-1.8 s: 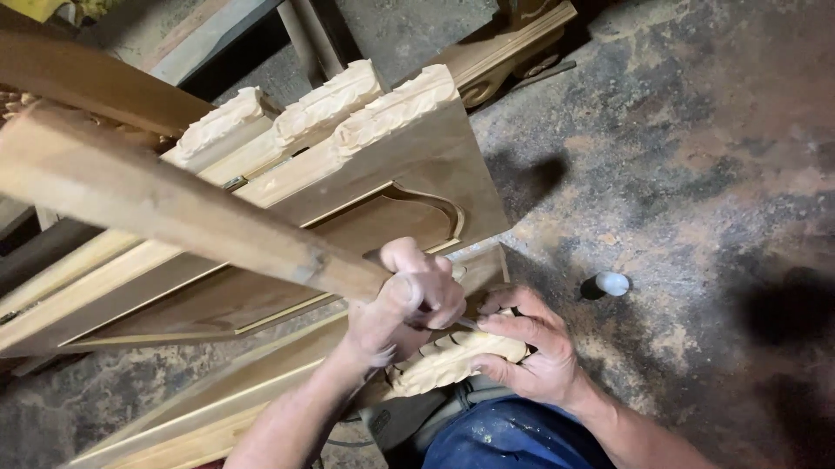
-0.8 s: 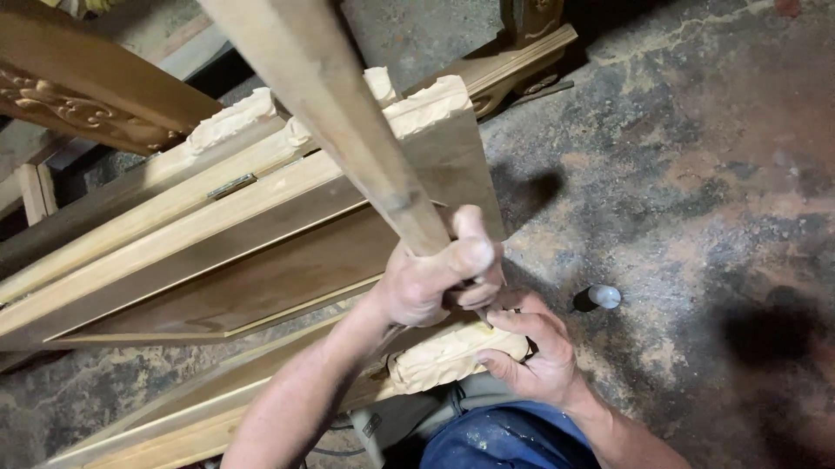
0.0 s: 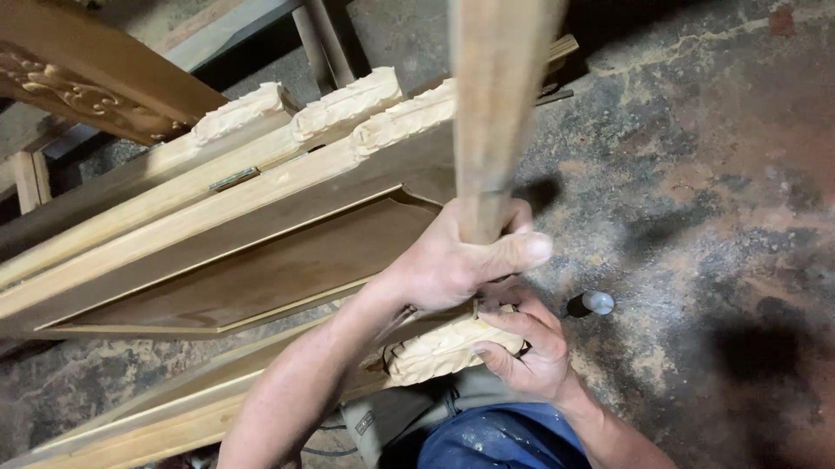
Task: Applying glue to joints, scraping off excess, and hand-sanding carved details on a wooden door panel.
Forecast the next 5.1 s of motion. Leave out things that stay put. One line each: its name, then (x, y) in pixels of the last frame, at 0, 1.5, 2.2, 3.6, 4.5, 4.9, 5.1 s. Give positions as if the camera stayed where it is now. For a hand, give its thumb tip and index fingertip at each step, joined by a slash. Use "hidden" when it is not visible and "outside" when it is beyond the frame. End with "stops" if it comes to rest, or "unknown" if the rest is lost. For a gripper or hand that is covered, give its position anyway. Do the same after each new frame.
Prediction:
long wooden-handled chisel: (492, 137) (382, 155) (279, 236) (282, 201) (327, 157) (386, 144) (345, 142)
carved wooden door panel: (248, 393) (248, 391) (248, 387) (250, 381) (251, 378) stops
left hand: (546, 249)/(495, 259) (489, 247)/(465, 260) (461, 315)/(452, 316) (420, 263)/(430, 281) (447, 213)/(427, 240) (485, 204)/(442, 231) (462, 201)/(432, 237)

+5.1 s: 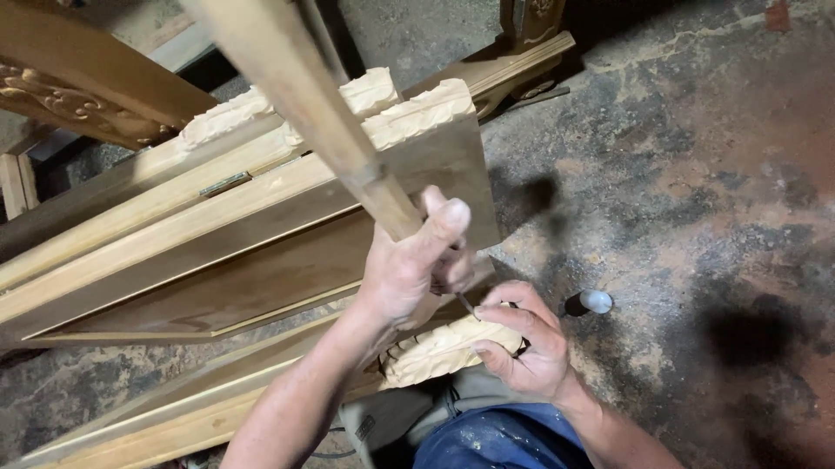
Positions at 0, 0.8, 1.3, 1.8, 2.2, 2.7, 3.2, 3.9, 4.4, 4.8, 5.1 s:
long wooden-handled chisel: (342, 146) (312, 158) (248, 202) (93, 419) (117, 451) (163, 427) outside outside outside outside outside
carved wooden door panel: (248, 388) (251, 387) (223, 410) (294, 390) (232, 424) (241, 421) (223, 400) (231, 409) (234, 408) (227, 414) (225, 418)
left hand: (466, 208)/(433, 245) (463, 229)/(432, 253) (396, 251)/(381, 292) (169, 372)/(201, 387) (220, 403)/(255, 401) (283, 386)/(315, 384) (212, 448)/(251, 445) outside/(271, 464) outside/(293, 463) outside outside
right hand: (478, 348)/(480, 308) (480, 349)/(483, 312) (485, 352)/(480, 319) (478, 345)/(466, 330) (488, 351)/(446, 349) (462, 355)/(440, 340) (460, 362)/(455, 331) (460, 359)/(461, 332) (461, 354)/(460, 332) (379, 411)/(384, 365) (383, 383)/(375, 380)

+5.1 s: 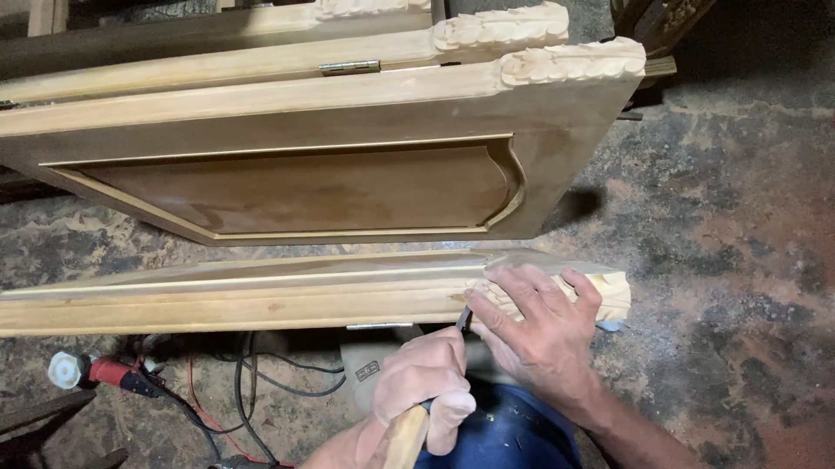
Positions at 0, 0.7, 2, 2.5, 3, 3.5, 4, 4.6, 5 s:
long wooden-handled chisel: (408, 430) (416, 418) (352, 387) (320, 356) (276, 322) (270, 323) (325, 356) (310, 336) (278, 310)
carved wooden door panel: (307, 289) (312, 287) (313, 285) (318, 273) (306, 271) (309, 271) (315, 271) (310, 273) (307, 266)
left hand: (464, 396)/(464, 394) (468, 375)/(471, 371) (431, 342)/(433, 359) (421, 319)/(422, 327) (415, 296)/(418, 301) (422, 295)/(420, 301) (435, 341)/(419, 343) (440, 316)/(430, 320) (414, 288)/(418, 306)
right hand: (473, 304)/(471, 297) (480, 297)/(482, 274) stops

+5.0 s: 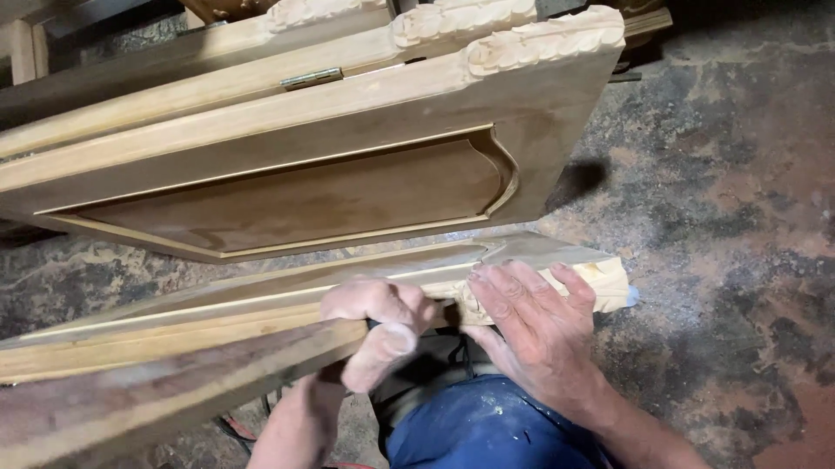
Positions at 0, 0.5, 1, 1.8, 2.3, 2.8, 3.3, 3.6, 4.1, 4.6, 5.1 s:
long wooden-handled chisel: (248, 371) (233, 376) (332, 406) (435, 463) outside outside outside outside outside outside outside
carved wooden door panel: (294, 300) (285, 304) (314, 305) (326, 307) (342, 318) (344, 327) (336, 331) (341, 328) (334, 327) (335, 323) (328, 319)
left hand: (388, 328)/(400, 340) (382, 327)/(357, 328) (441, 380)/(416, 376) (486, 440)/(483, 413) (524, 464)/(512, 439) outside/(530, 457) outside outside/(518, 448) outside/(511, 453) outside/(514, 447) (515, 459)/(504, 432)
right hand: (460, 315)/(474, 284) (455, 317)/(475, 288) (473, 307)/(472, 285) (479, 302)/(466, 309) (500, 305)/(476, 324) (495, 312)/(476, 329) (484, 318)/(481, 321) (492, 313)/(477, 327) (476, 320)/(480, 314) (489, 314)/(481, 311) (475, 325)/(483, 306)

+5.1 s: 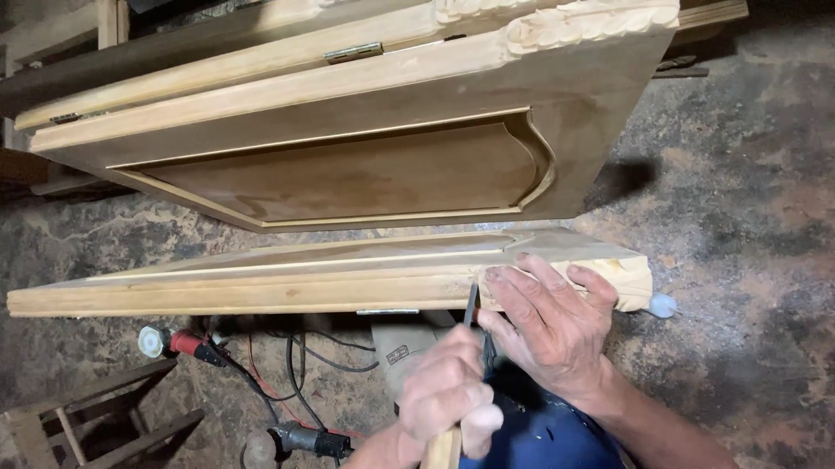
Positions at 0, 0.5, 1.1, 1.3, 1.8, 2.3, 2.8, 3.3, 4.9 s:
long wooden-handled chisel: (444, 443) (445, 439) (430, 432) (420, 435) (439, 446) (410, 447) (397, 423) (241, 432) (368, 399)
carved wooden door panel: (339, 276) (333, 273) (325, 274) (325, 273) (335, 277) (335, 277) (339, 274) (324, 287) hidden
left hand: (496, 422)/(491, 398) (487, 427)/(484, 413) (479, 422)/(475, 396) (473, 424)/(465, 408) (494, 444)/(479, 421) (461, 452)/(467, 416) (484, 410)/(455, 402) (262, 407)/(271, 411) (381, 416)/(383, 420)
right hand: (480, 300)/(489, 281) (474, 304)/(492, 283) (477, 301)/(494, 285) (475, 306)/(495, 285) (479, 308)/(495, 289) (479, 312)/(496, 285) (494, 305)/(500, 281) (512, 306)/(471, 306) unknown

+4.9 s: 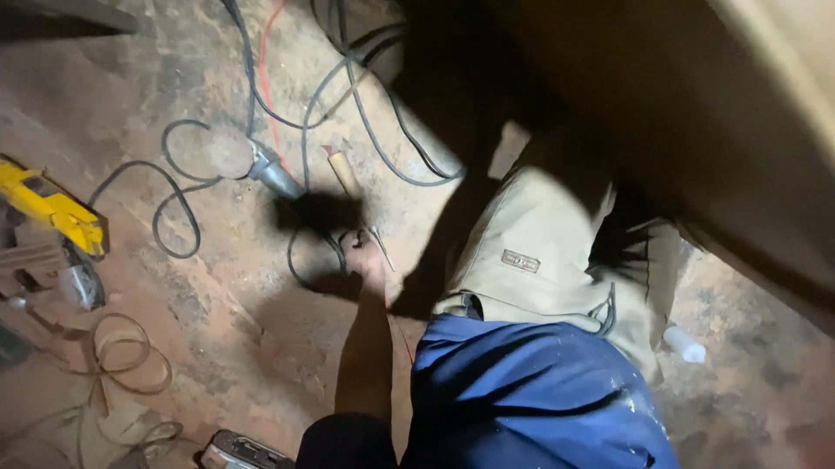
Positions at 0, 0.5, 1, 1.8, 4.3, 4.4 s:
long wooden-handled chisel: (352, 191) (380, 200) hidden hidden hidden hidden
carved wooden door panel: hidden hidden (756, 93) (817, 151) hidden hidden
left hand: (360, 220)/(357, 224) (451, 292)/(447, 286) (486, 22)/(505, 0) (792, 142)/outside unknown

